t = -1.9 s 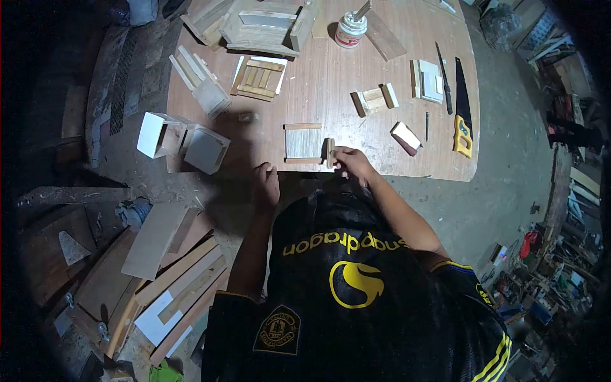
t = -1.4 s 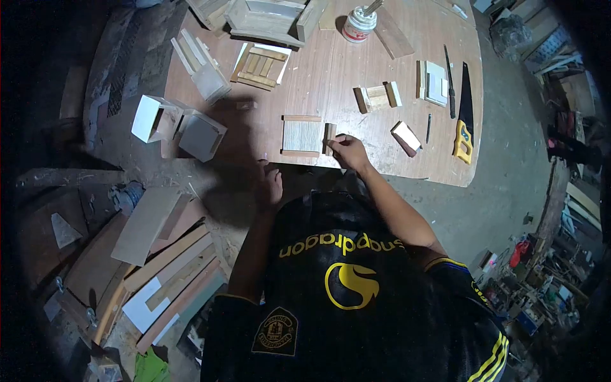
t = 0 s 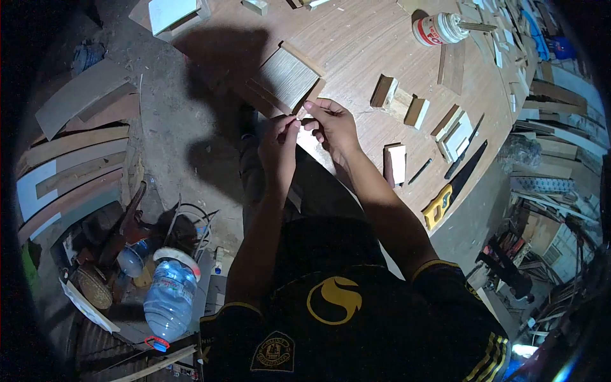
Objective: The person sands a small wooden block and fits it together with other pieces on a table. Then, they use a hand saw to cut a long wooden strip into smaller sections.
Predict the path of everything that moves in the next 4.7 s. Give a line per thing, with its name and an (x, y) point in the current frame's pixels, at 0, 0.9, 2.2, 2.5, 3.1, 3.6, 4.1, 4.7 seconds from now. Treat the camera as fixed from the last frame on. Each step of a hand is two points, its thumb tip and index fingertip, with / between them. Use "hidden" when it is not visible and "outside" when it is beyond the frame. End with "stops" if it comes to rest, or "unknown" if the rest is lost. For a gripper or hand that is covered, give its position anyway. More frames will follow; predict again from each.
small wooden block: (311, 98) (311, 97) (309, 96) (309, 96) (321, 104) (373, 146) (446, 223) hidden
left hand: (295, 124)/(294, 119) (295, 120)/(293, 115) (296, 122)/(291, 107) (296, 121)/(292, 109) (312, 139)/(311, 123) (396, 212)/(415, 195) (425, 224)/(445, 221) (433, 229)/(440, 223)
right hand: (307, 104)/(311, 105) (306, 103)/(310, 104) (304, 101)/(309, 103) (304, 101)/(309, 104) (322, 116)/(321, 116) (403, 208)/(395, 194) (459, 249)/(468, 232) (435, 227)/(443, 220)

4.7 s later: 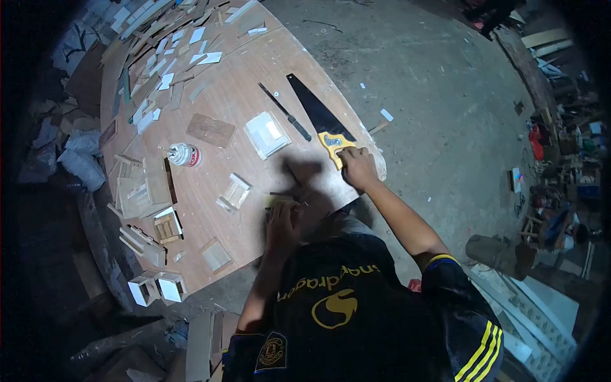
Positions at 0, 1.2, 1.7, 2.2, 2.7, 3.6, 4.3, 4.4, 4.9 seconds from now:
hand saw with yellow handle: (323, 122) (390, 123) (387, 131) (392, 125) (394, 124) (388, 134) (387, 131) (388, 128) (387, 122)
left hand: (300, 211)/(295, 205) (364, 138)/(362, 132) (368, 133)/(366, 128) (365, 134)/(365, 128) (354, 112)/(346, 108) (359, 114)/(350, 109) (358, 117)/(351, 109) (358, 116)/(351, 109) (362, 111)/(353, 108)
right hand: (347, 165)/(342, 154) (413, 144)/(415, 150) (405, 144)/(407, 148) (412, 141)/(414, 145) (412, 141)/(416, 143) (405, 152)/(410, 152) (405, 147)/(407, 152) (406, 143)/(409, 148) (401, 135)/(405, 142)

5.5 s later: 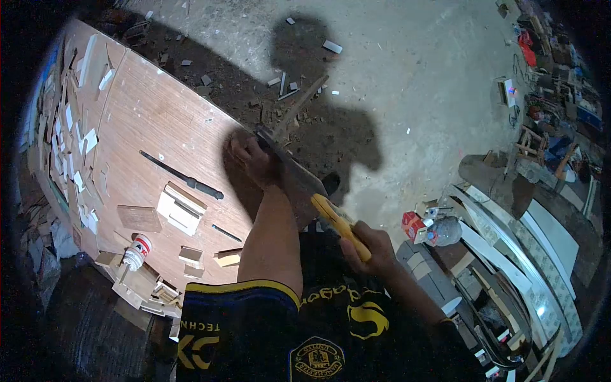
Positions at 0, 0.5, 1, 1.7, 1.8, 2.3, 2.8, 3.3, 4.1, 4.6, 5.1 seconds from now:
hand saw with yellow handle: (315, 196) (327, 205) (325, 200) (326, 202) (322, 201) (346, 185) (305, 176) (300, 175) (298, 172) (310, 184) (324, 202)
right hand: (343, 241)/(352, 241) (356, 251)/(365, 251) (354, 248)/(365, 247) (354, 248)/(366, 245) (352, 249)/(362, 245) (373, 235)/(377, 232) (332, 210)/(340, 211) (326, 210)/(336, 208) (319, 209)/(331, 203) (337, 226)/(346, 221) (356, 253)/(365, 250)

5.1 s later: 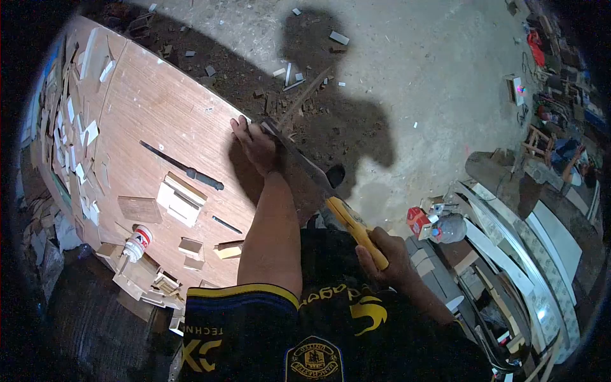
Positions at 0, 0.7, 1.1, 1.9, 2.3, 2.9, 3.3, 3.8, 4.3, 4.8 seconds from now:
hand saw with yellow handle: (327, 194) (354, 204) (336, 192) (325, 190) (318, 185) (321, 188) (321, 187) (330, 194) (338, 197) (296, 161)
right hand: (359, 249)/(368, 246) (381, 251)/(386, 251) (366, 230)/(372, 230) (354, 237)/(366, 238) (353, 238)/(364, 237) (357, 248)/(371, 236) (358, 253)/(372, 240) (365, 262)/(379, 247) (380, 260)/(391, 255) (327, 202)/(335, 199)

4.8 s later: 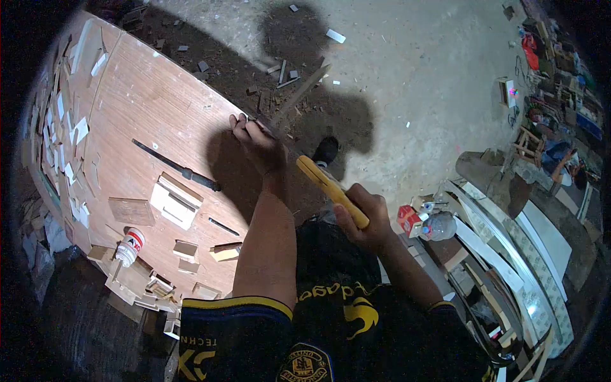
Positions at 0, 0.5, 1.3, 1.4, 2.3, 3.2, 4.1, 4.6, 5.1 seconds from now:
left hand: (265, 120)/(256, 126) (281, 118)/(264, 116) (272, 123)/(253, 122) (272, 124)/(254, 122) (268, 123)/(255, 121) (264, 125)/(255, 121) (259, 127)/(255, 125) (266, 126)/(252, 122) (271, 123)/(252, 116)

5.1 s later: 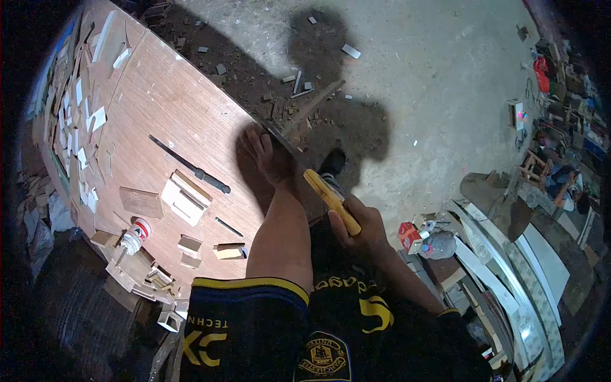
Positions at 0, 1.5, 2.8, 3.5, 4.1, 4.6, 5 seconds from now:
hand saw with yellow handle: (309, 175) (329, 193) (330, 201) (326, 194) stops
left hand: (282, 135)/(266, 127) (289, 136)/(270, 130) (282, 133)/(264, 126) (283, 129)/(267, 125) (274, 132)/(265, 135) (267, 136)/(265, 132) (275, 128)/(263, 129)
right hand: (333, 214)/(343, 211) (359, 238)/(367, 236) (359, 254)/(374, 249) (354, 246)/(368, 241) stops

